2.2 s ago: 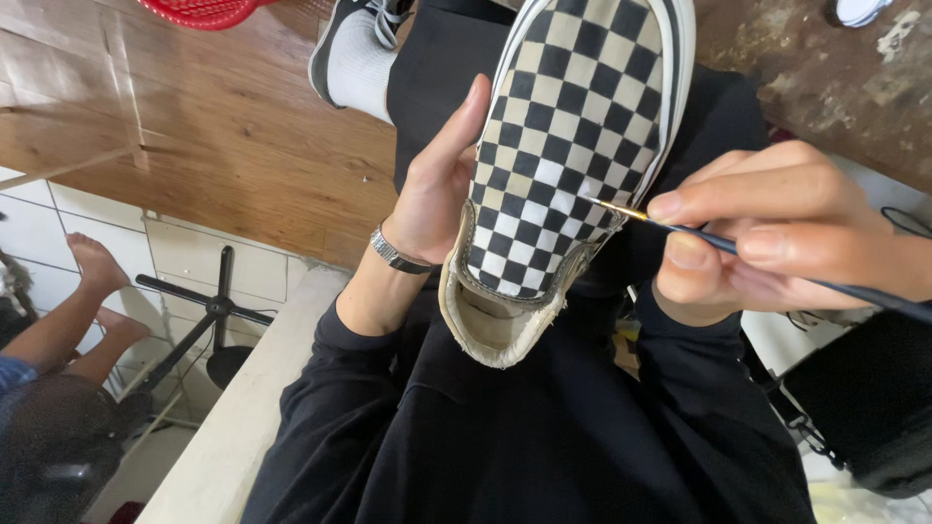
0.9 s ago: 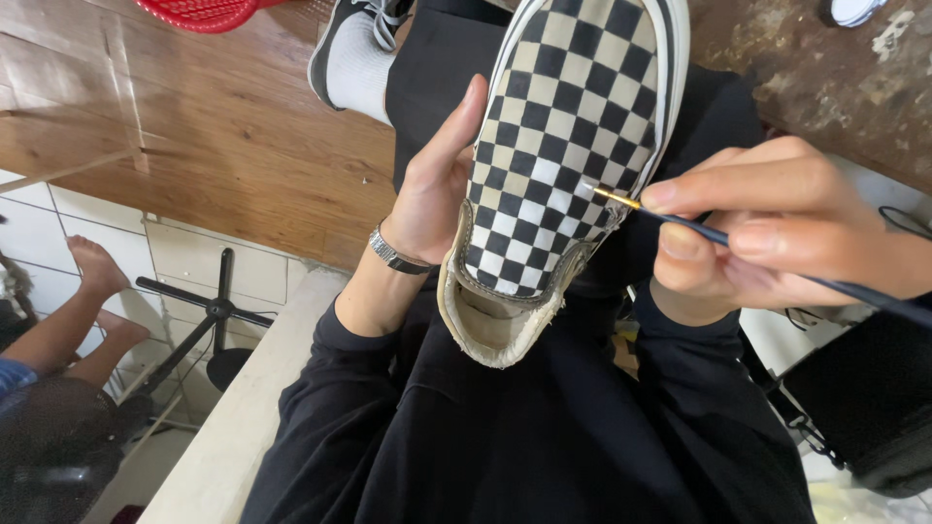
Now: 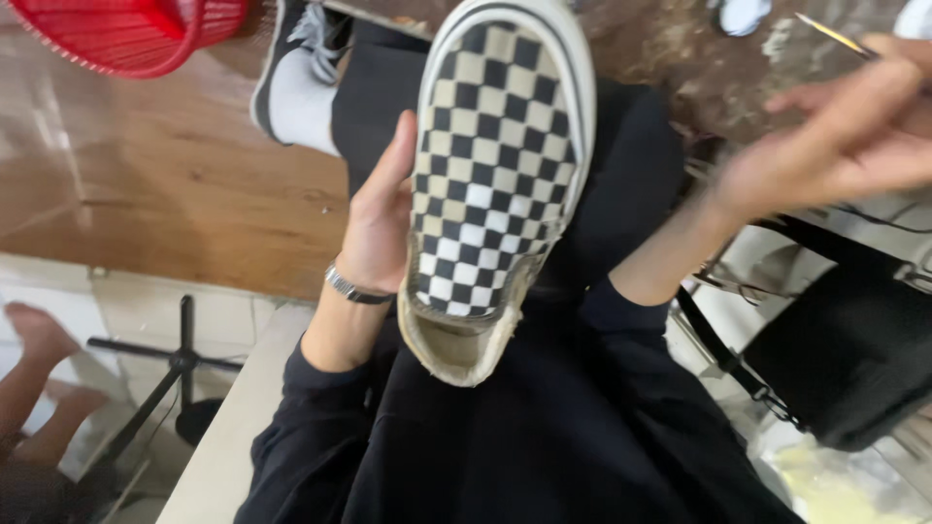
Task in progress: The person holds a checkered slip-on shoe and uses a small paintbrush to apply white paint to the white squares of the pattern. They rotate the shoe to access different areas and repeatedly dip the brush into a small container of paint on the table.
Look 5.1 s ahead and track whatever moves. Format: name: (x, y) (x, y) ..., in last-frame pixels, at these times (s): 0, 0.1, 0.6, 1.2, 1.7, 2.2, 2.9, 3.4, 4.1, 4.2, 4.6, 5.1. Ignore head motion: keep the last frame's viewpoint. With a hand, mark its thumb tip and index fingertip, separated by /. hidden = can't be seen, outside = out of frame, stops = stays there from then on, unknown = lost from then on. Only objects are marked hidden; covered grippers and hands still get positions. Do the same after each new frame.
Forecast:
thin dark blue paintbrush: (900, 70) (894, 65) (870, 53) (705, 290) (683, 288) (682, 288) (679, 289) (683, 289) (676, 291) (676, 293) (685, 293) (678, 297)
left hand: (410, 122)/(504, 124) (409, 119)/(495, 111) (404, 116)/(472, 97) (402, 119)/(493, 126) (405, 117)/(486, 109) stops
right hand: (896, 81)/(898, 90) (871, 53)/(921, 51) (822, 25)/(843, 31) (624, 262)/(713, 274) (600, 224)/(679, 263) (588, 232)/(660, 264) (590, 251)/(664, 267) (596, 223)/(649, 259) (584, 249)/(656, 261) (584, 249)/(658, 261) (605, 252)/(674, 265) (588, 254)/(656, 263)

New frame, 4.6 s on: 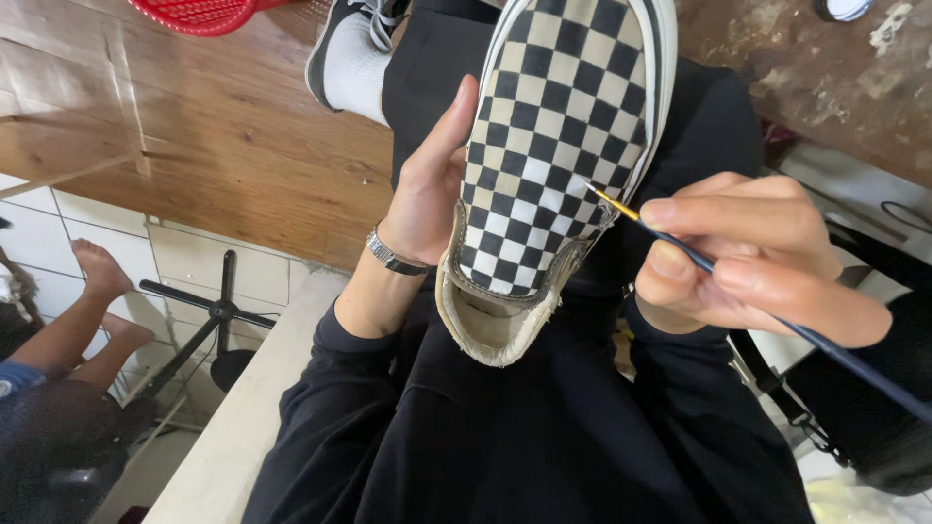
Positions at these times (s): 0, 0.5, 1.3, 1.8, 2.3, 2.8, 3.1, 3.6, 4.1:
checkered slip-on shoe: (543, 163) (541, 162) (516, 146) outside outside (401, 2) outside (248, 245) (397, 40)
thin dark blue paintbrush: (760, 298) (750, 303) (930, 270) outside outside outside outside outside (726, 235)
left hand: (466, 86)/(555, 87) (465, 85)/(556, 86) (393, 72)/(524, 41) (60, 20)/outside unknown
right hand: (672, 245)/(751, 267) (652, 245)/(729, 263) (910, 235)/outside outside outside outside outside outside (702, 228)/(710, 213)

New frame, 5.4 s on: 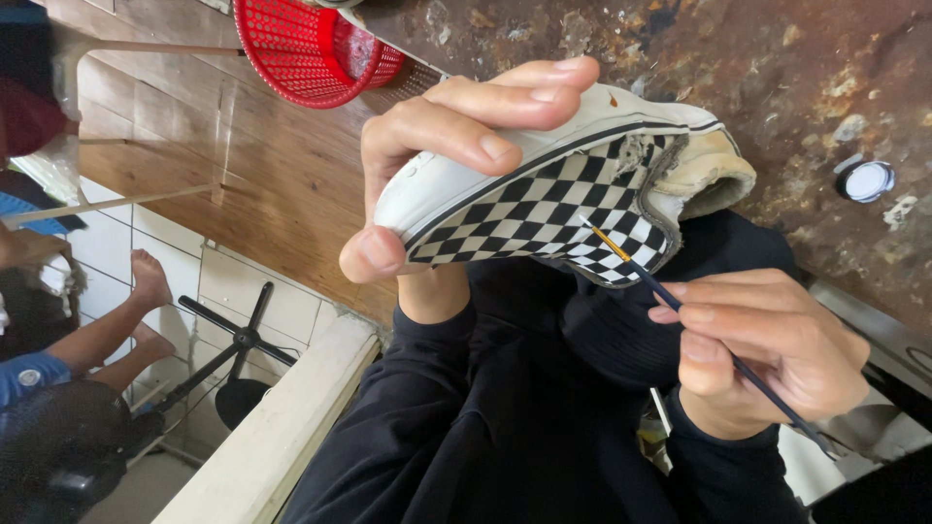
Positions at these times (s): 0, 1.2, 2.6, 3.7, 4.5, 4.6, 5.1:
right hand: (686, 323)/(697, 314) (683, 320)/(682, 319) (698, 310)/(691, 319) (697, 307)/(694, 311) (696, 315)/(695, 315) (694, 314)/(690, 319) (688, 313)/(684, 324)

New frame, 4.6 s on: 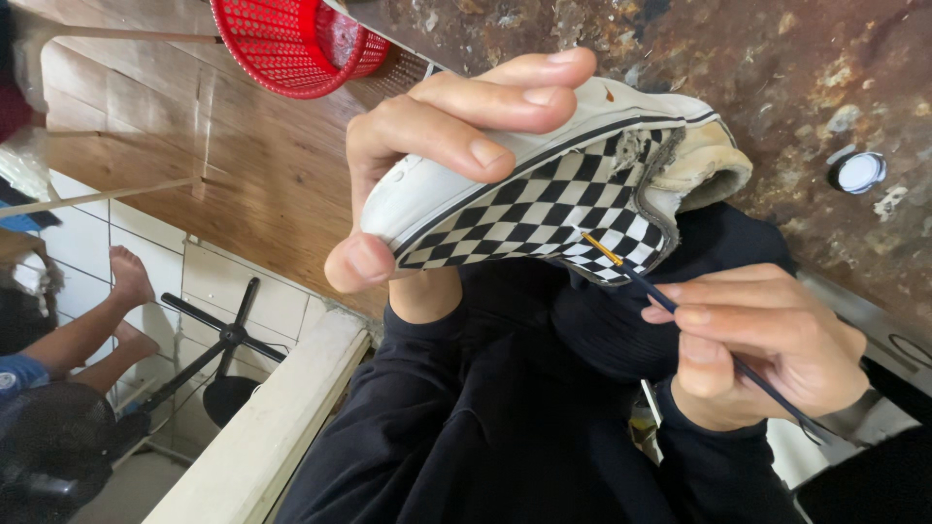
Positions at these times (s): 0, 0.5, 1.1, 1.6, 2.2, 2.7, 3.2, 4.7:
checkered slip-on shoe: (564, 185) (561, 186) (563, 186) (562, 187) (564, 189) (564, 188) (535, 160) (614, 244)
thin dark blue paintbrush: (702, 332) (696, 332) (696, 332) (701, 327) (699, 326) (700, 326) (894, 328) outside
left hand: (384, 235)/(500, 174) (378, 238)/(496, 175) (381, 238)/(500, 174) (383, 241)/(501, 179) (387, 246)/(499, 181) (386, 247)/(499, 182) (316, 192)/(408, 1) (512, 363)/(509, 213)
right hand: (695, 313)/(689, 317) (688, 312)/(683, 322) (690, 315)/(681, 323) (699, 310)/(697, 314) (698, 315)/(696, 314) (699, 310)/(694, 312) outside/(908, 307) outside

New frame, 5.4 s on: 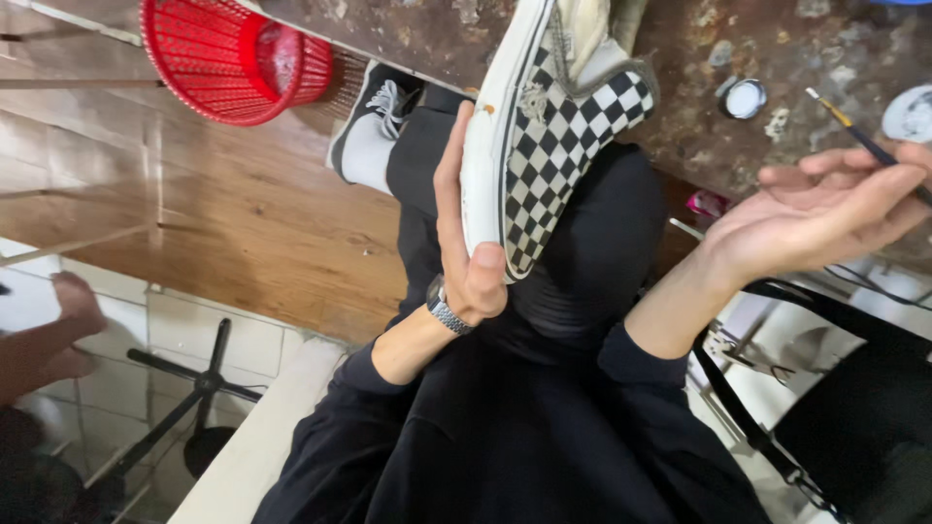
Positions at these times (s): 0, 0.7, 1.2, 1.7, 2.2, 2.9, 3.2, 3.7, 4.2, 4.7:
thin dark blue paintbrush: (891, 160) (682, 218) (703, 216) (701, 227) (701, 227) (698, 228) (700, 224) (697, 226) (694, 220) (697, 228)
right hand: (901, 182)/(900, 147) (669, 211)/(676, 195) (676, 197)/(672, 183) (669, 201)/(657, 192) (662, 202)/(647, 191) (657, 204)/(656, 195) (656, 203)/(643, 192) (655, 205)/(653, 191) (666, 197)/(658, 186) (657, 204)/(654, 194)

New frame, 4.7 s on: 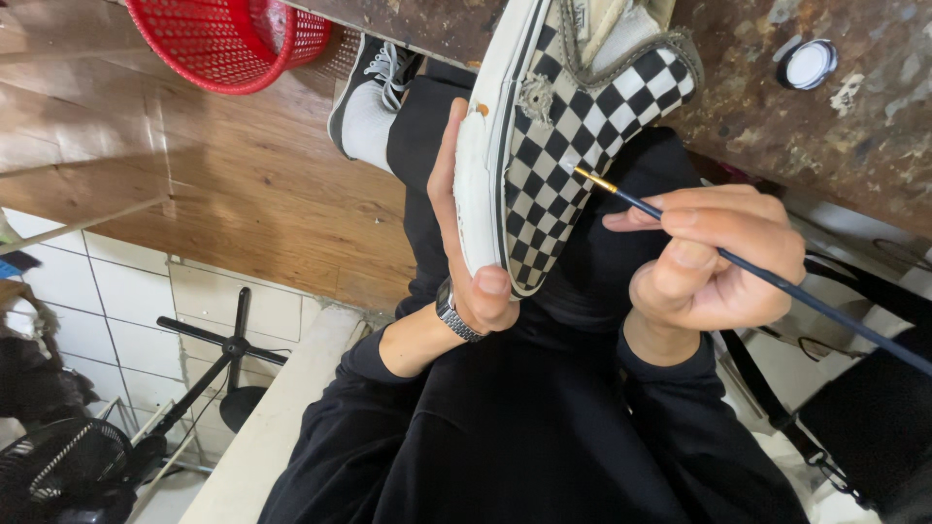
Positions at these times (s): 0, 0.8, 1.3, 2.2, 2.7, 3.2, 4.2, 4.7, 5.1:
checkered slip-on shoe: (559, 111) (558, 111) (558, 110) (557, 110) (556, 110) (593, 106) (596, 101) (583, 99) (579, 102)
thin dark blue paintbrush: (746, 266) (746, 269) (742, 266) (750, 268) (743, 261) outside outside (771, 287) (763, 279)
left hand: (496, 286)/(450, 127) (498, 281)/(450, 127) (497, 284)/(450, 126) (495, 283)/(449, 125) (496, 282)/(449, 126) (521, 274)/(460, 106) (526, 277)/(463, 107) (511, 276)/(457, 114) (510, 277)/(456, 116)
right hand: (697, 238)/(692, 214) (702, 239)/(698, 216) (695, 240)/(692, 217) (715, 227)/(704, 219) (689, 239)/(664, 208) outside/(931, 119) (926, 260)/(899, 224) (747, 233)/(718, 224) (722, 224)/(695, 218)

